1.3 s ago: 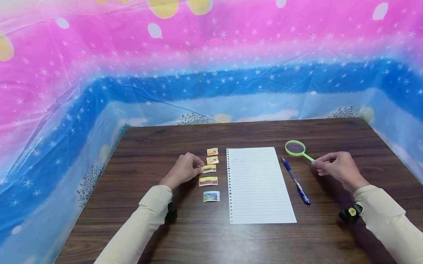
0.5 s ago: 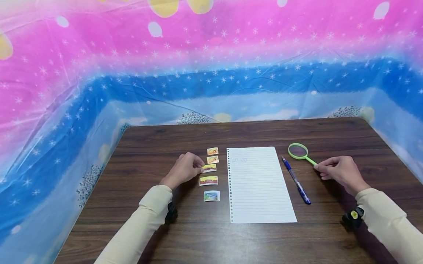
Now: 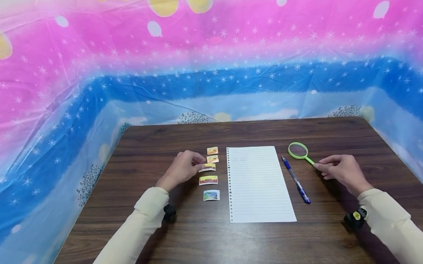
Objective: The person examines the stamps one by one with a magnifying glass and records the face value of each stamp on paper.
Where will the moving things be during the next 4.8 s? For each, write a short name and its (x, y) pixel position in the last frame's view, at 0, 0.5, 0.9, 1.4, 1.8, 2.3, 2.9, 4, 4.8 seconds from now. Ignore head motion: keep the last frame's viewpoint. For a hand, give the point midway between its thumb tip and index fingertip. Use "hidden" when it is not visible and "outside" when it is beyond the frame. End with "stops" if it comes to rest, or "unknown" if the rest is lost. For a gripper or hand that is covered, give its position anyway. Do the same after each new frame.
blue ballpoint pen: (295, 180) (295, 180) (295, 180) (295, 180) (295, 179) (299, 169) (298, 158) (292, 148) (295, 143)
left hand: (202, 163) (223, 169) (238, 182) (245, 194) (244, 198) (244, 198) unknown
right hand: (307, 162) (298, 164) (291, 170) (287, 179) (288, 179) (290, 169) (291, 159) (287, 147) (281, 142)

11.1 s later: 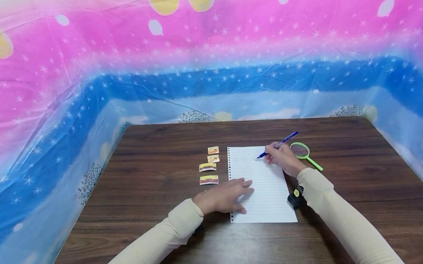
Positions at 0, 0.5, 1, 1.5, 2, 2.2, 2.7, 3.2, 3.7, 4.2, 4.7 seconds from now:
blue ballpoint pen: (278, 145) (278, 144) (279, 144) (283, 141) (290, 142) (295, 144) (304, 150) (307, 155) (309, 161) (309, 169) (304, 177)
right hand: (259, 149) (261, 148) (261, 146) (262, 144) (272, 142) (276, 143) (289, 148) (295, 152) (298, 158) (302, 167) (297, 178)

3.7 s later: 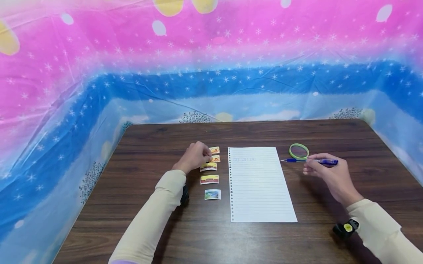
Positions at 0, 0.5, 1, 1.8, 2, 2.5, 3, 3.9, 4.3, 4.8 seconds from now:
green magnifying glass: (304, 155) (304, 155) (304, 155) (304, 155) (304, 155) (304, 155) (306, 157) (300, 151) (277, 150) (252, 153)
blue ballpoint pen: (309, 161) (309, 169) (304, 177) (299, 184) (291, 187) stops
right hand: (298, 158) (302, 168) (297, 178) (291, 184) (297, 176) (310, 167) (311, 169) (304, 161) (284, 158) (260, 158)

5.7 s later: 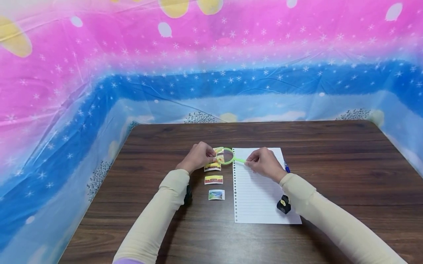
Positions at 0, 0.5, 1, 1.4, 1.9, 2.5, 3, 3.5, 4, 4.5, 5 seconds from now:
green magnifying glass: (231, 158) (229, 158) (232, 157) (247, 151) (272, 147) (298, 152) (304, 154) stops
left hand: (212, 157) (211, 156) (212, 157) (212, 157) (212, 157) (212, 157) (213, 157) (212, 157) (216, 156) (231, 169) (242, 183)
right hand: (241, 162) (239, 163) (241, 162) (255, 157) (278, 155) (302, 159) (307, 162) (306, 165) (304, 164) (291, 171) (285, 182)

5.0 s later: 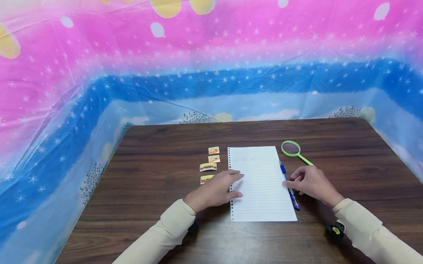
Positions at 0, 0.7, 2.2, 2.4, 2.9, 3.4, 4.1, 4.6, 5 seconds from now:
blue ballpoint pen: (289, 186) (290, 183) (290, 153) (291, 149) (292, 143) (292, 140) (287, 142) (283, 146) (283, 147)
left hand: (237, 182) (245, 196) unknown
right hand: (280, 180) (282, 181) (283, 152) (283, 149) (285, 143) (280, 141) (269, 144) (264, 149) (262, 151)

